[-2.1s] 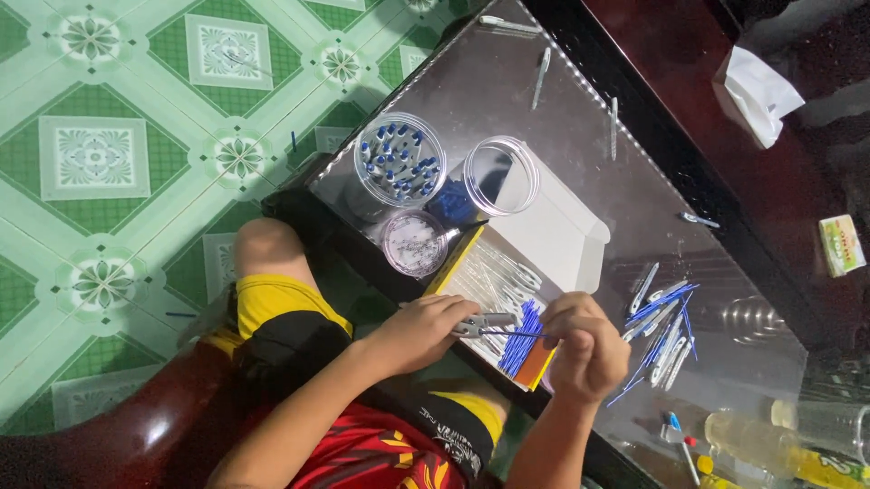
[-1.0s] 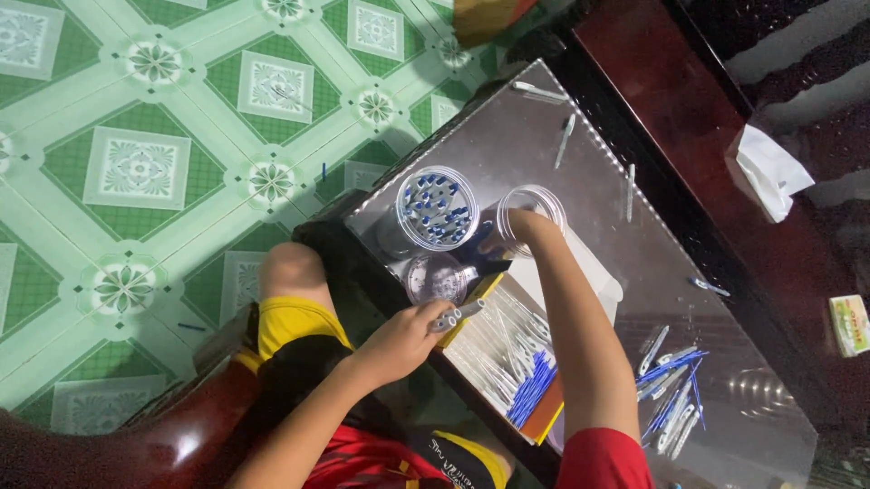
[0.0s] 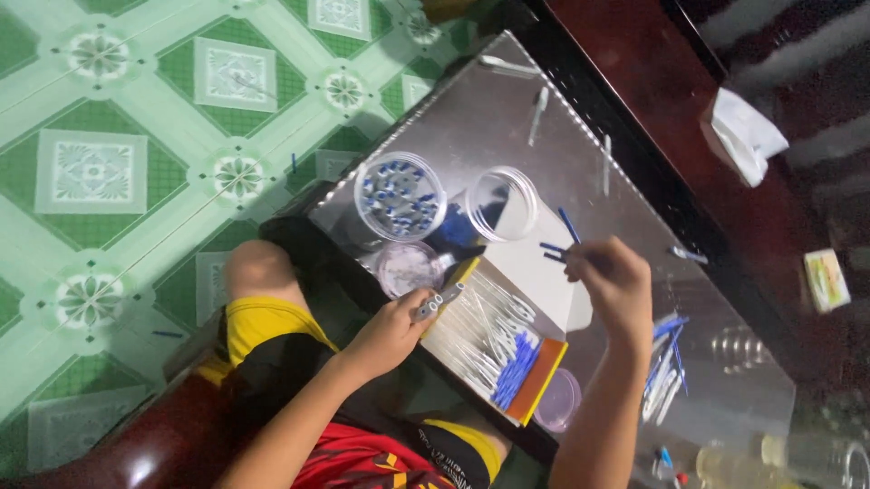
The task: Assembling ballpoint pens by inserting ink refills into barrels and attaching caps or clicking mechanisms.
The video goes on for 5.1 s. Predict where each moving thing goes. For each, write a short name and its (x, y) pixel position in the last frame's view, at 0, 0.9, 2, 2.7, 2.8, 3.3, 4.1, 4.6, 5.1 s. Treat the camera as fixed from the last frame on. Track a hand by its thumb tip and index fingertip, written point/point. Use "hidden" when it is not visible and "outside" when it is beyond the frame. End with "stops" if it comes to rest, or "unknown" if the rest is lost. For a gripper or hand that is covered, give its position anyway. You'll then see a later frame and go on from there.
white and clear ballpoint pen: (446, 295) (519, 411) (485, 351) (487, 350) (486, 351) (501, 369) (518, 415) (526, 444) (523, 446)
white and clear ballpoint pen: (430, 304) (502, 409) (469, 362) (464, 356) (463, 357) (479, 368) (491, 407) (498, 433) (496, 425)
white and clear ballpoint pen: (423, 312) (491, 417) (458, 371) (452, 357) (451, 358) (470, 375) (478, 411) (482, 435) (481, 422)
bunch of blue pen clickers: (561, 246) (561, 430) (463, 404) (471, 407) (469, 407) (462, 443) (609, 451) (600, 457) (599, 456)
left hand: (432, 315)/(439, 301) (508, 422)/(513, 408) (484, 373)/(478, 379) (486, 372)/(486, 372) (485, 371)/(484, 370) (499, 385)/(493, 389) (508, 431)/(505, 427) (512, 453)/(512, 446) (507, 455)/(495, 454)
right hand: (567, 261)/(571, 249) (572, 445)/(576, 441) (453, 421)/(458, 413) (457, 415)/(464, 435) (455, 418)/(471, 409) (450, 435)/(449, 453) (600, 451)/(588, 440) (588, 448)/(575, 444) (555, 451)/(573, 422)

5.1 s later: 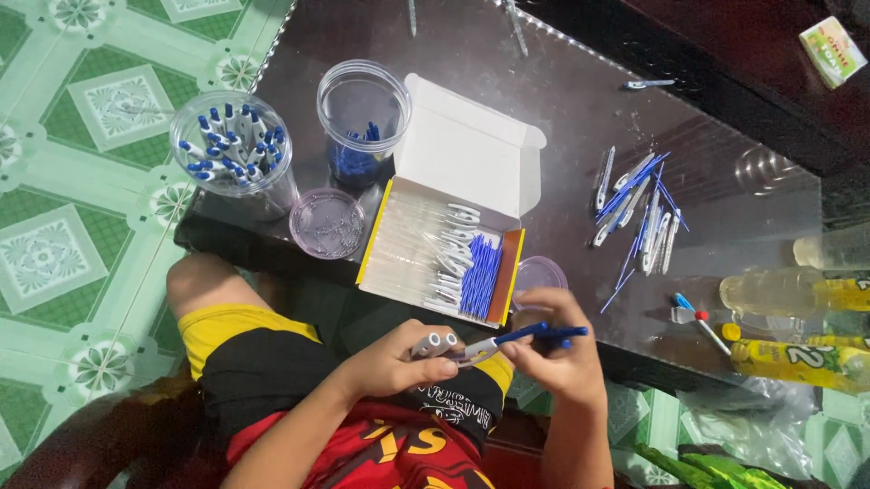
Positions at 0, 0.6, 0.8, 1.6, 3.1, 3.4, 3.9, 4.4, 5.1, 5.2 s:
white and clear ballpoint pen: (473, 353) (474, 357) (474, 359) (472, 383) (480, 385) (477, 395) (479, 397) (498, 327) (490, 315) (491, 314)
white and clear ballpoint pen: (442, 344) (446, 347) (447, 348) (443, 369) (450, 371) (453, 377) (455, 379) (482, 346) (471, 339) (473, 338)
white and clear ballpoint pen: (426, 346) (427, 353) (428, 356) (426, 380) (433, 380) (433, 384) (434, 387) (475, 366) (468, 359) (471, 359)
bunch of blue pen clickers: (551, 334) (562, 350) (558, 350) (563, 369) (564, 355) (521, 355) (532, 362) (575, 372) (522, 344) (526, 344)
left hand: (458, 368)/(451, 371) (458, 372)/(450, 378) (458, 373)/(446, 381) (456, 400)/(458, 399) (459, 402)/(453, 400) (462, 408)/(442, 404) (459, 415)/(448, 408) (453, 365)/(494, 321) (437, 353)/(471, 309) (439, 349)/(473, 309)
right hand: (505, 346)/(517, 310) (535, 334)/(520, 325) (536, 331)/(528, 338) (517, 377)/(523, 364) (575, 357)/(517, 351) (474, 365)/(497, 349) (475, 371)/(500, 356) (543, 352)/(538, 340) (498, 338)/(501, 340) (501, 338)/(508, 342)

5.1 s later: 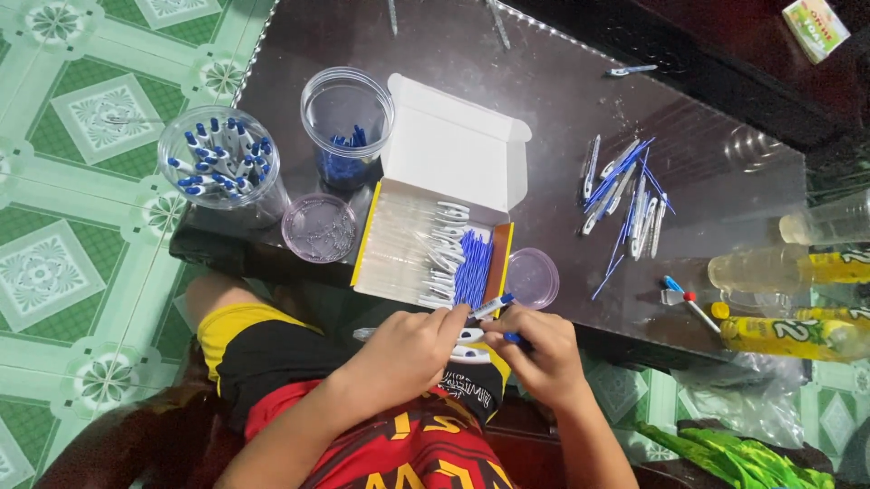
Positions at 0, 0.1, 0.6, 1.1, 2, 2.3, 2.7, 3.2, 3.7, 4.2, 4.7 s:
white and clear ballpoint pen: (483, 311) (484, 310) (483, 336) (504, 373) (467, 331) (446, 320) (436, 298) (458, 342) (451, 342) (435, 351) (413, 348)
white and clear ballpoint pen: (465, 336) (468, 334) (467, 373) (485, 416) (452, 358) (535, 357) (505, 345) (556, 325) (534, 308) (524, 326) (513, 339)
white and clear ballpoint pen: (464, 355) (466, 355) (467, 392) (481, 436) (447, 369) (432, 341) (420, 309) (440, 347) (434, 348) (417, 357) (395, 356)
bunch of blue pen clickers: (514, 338) (518, 338) (515, 378) (576, 446) (494, 364) (582, 377) (603, 349) (637, 300) (615, 284) (643, 288) (649, 315)
left hand: (434, 350)/(465, 306) (435, 346)/(466, 306) (452, 352)/(464, 325) (475, 381)/(486, 358) (427, 371)/(455, 335) (422, 342)/(440, 313) (443, 315)/(443, 302) (483, 355)/(476, 380) (474, 361)/(477, 382) (460, 371)/(455, 395) (439, 375)/(434, 398)
right hand: (491, 334)/(494, 335) (493, 333)/(501, 337) (491, 374)/(500, 378) (525, 433)/(522, 422) (480, 358)/(458, 352) (608, 363)/(580, 349) (561, 322)/(543, 314) (630, 293)/(646, 261) (608, 273)/(601, 245) (608, 271)/(596, 275) (615, 298)/(597, 294)

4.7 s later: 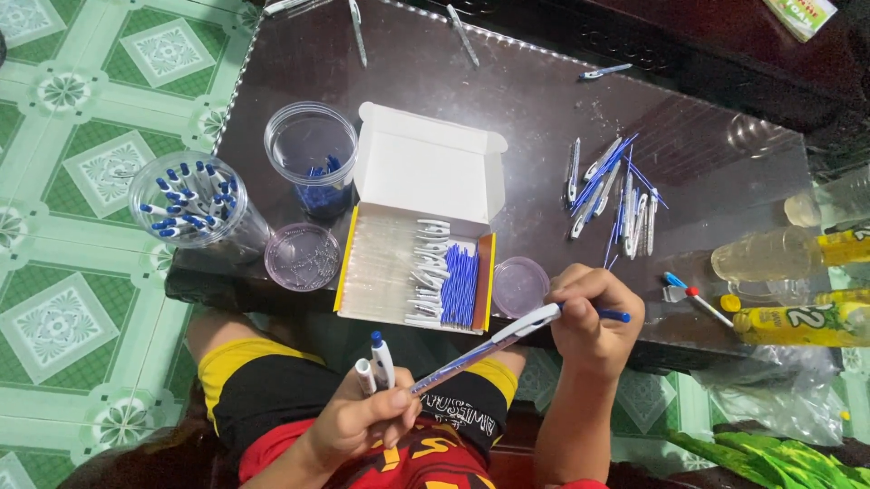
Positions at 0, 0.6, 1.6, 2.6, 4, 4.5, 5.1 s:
white and clear ballpoint pen: (385, 369) (384, 384) (238, 350) (379, 307) (467, 374) (466, 394) (467, 404)
white and clear ballpoint pen: (480, 352) (479, 354) (230, 182) hidden hidden hidden hidden
white and clear ballpoint pen: (366, 379) (364, 394) (228, 369) (362, 319) (440, 350) (449, 370) (455, 377)
bunch of blue pen clickers: (610, 315) (608, 307) (230, 169) (442, 261) (498, 336) (511, 355) (502, 366)
left hand: (410, 394)/(409, 419) (412, 401)/(410, 425) (255, 346)/(269, 353) (393, 313)/(390, 326) (445, 367)/(443, 343) (452, 388)/(447, 360) (455, 395)/(449, 368)
right hand: (572, 301)/(559, 298) (562, 300)/(561, 310) (232, 169)/(223, 166) (433, 268)/(396, 265) (489, 338)/(506, 329) (506, 365)/(520, 350) (519, 363)/(519, 368)

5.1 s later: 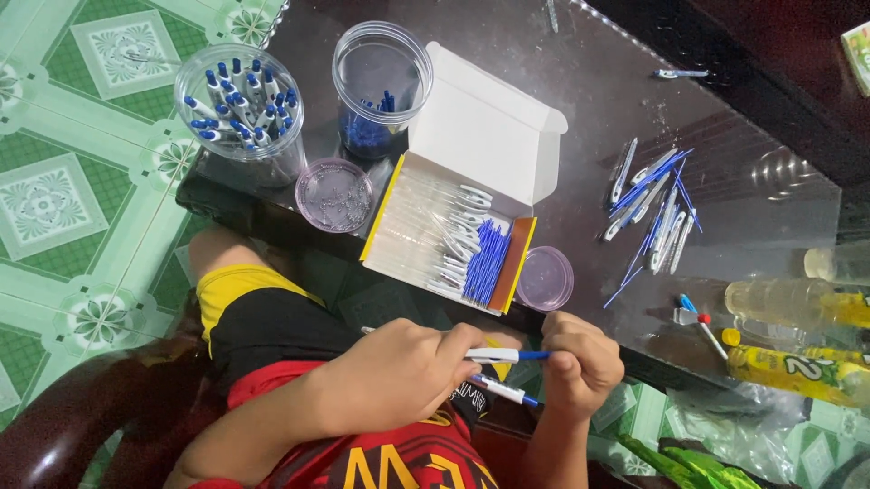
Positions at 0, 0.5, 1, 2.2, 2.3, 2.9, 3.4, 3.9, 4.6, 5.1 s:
white and clear ballpoint pen: (487, 383) (475, 369) (484, 383) (472, 393) (471, 395) (479, 408) (478, 416) (480, 417) (459, 408) (463, 420)
white and clear ballpoint pen: (481, 355) (470, 346) (476, 359) (471, 372) (471, 373) (479, 385) (480, 396) (481, 398) (463, 388) (464, 400)
bunch of blue pen clickers: (534, 355) (522, 340) hidden hidden hidden hidden hidden hidden hidden hidden
left hand: (476, 371)/(474, 343) (444, 371)/(475, 340) (453, 381)/(483, 355) (436, 396)/(478, 367) (435, 397)/(476, 368) (443, 408)/(484, 379) (418, 418)/(476, 389) (415, 424)/(470, 394) (398, 419)/(445, 397) (402, 429)/(450, 403)
right hand: (559, 357)/(546, 359) (548, 329)/(551, 353) (515, 357)/(515, 369) (520, 356)/(523, 382) (519, 357)/(522, 385) (525, 393)/(517, 383) (520, 396)/(520, 407) (518, 397)/(527, 419) (494, 371)/(512, 409) (509, 401)/(513, 395)

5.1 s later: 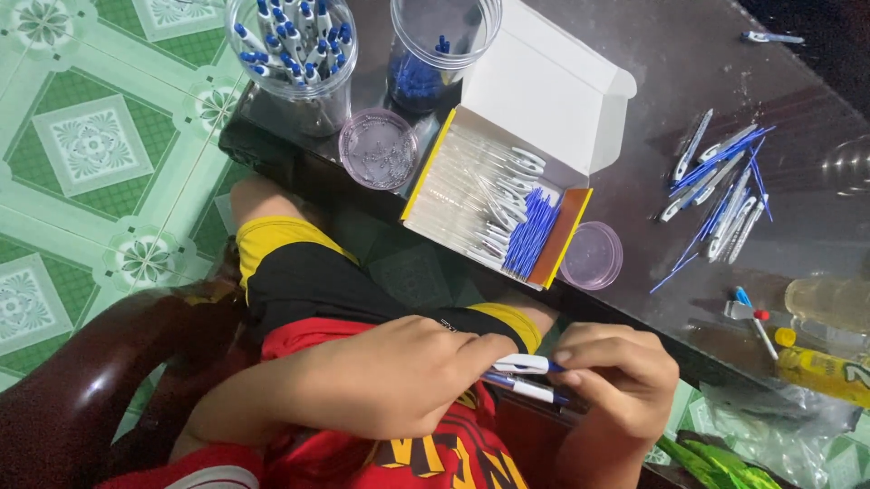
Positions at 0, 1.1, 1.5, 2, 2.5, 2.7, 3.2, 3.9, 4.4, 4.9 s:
white and clear ballpoint pen: (508, 384) (473, 312) (282, 132) outside outside (222, 6) (323, 117) (391, 202) (448, 264) (461, 280)
white and clear ballpoint pen: (511, 364) (474, 291) outside (341, 40) hidden hidden hidden hidden hidden hidden
left hand: (445, 386)/(496, 365) (447, 317)/(474, 282) (286, 158)/(296, 131) outside outside (231, 18)/outside (329, 137)/outside (229, 131)/(260, 104) (281, 218)/(305, 192) (305, 240)/(322, 212)
right hand: (560, 370)/(563, 365) (521, 285)/(519, 282) outside (342, 36)/(341, 22) (319, 91)/(313, 68) (328, 116)/(333, 110) (396, 204)/(401, 203) (493, 269)/(488, 256) (546, 291)/(561, 277) (559, 305)/(571, 293)

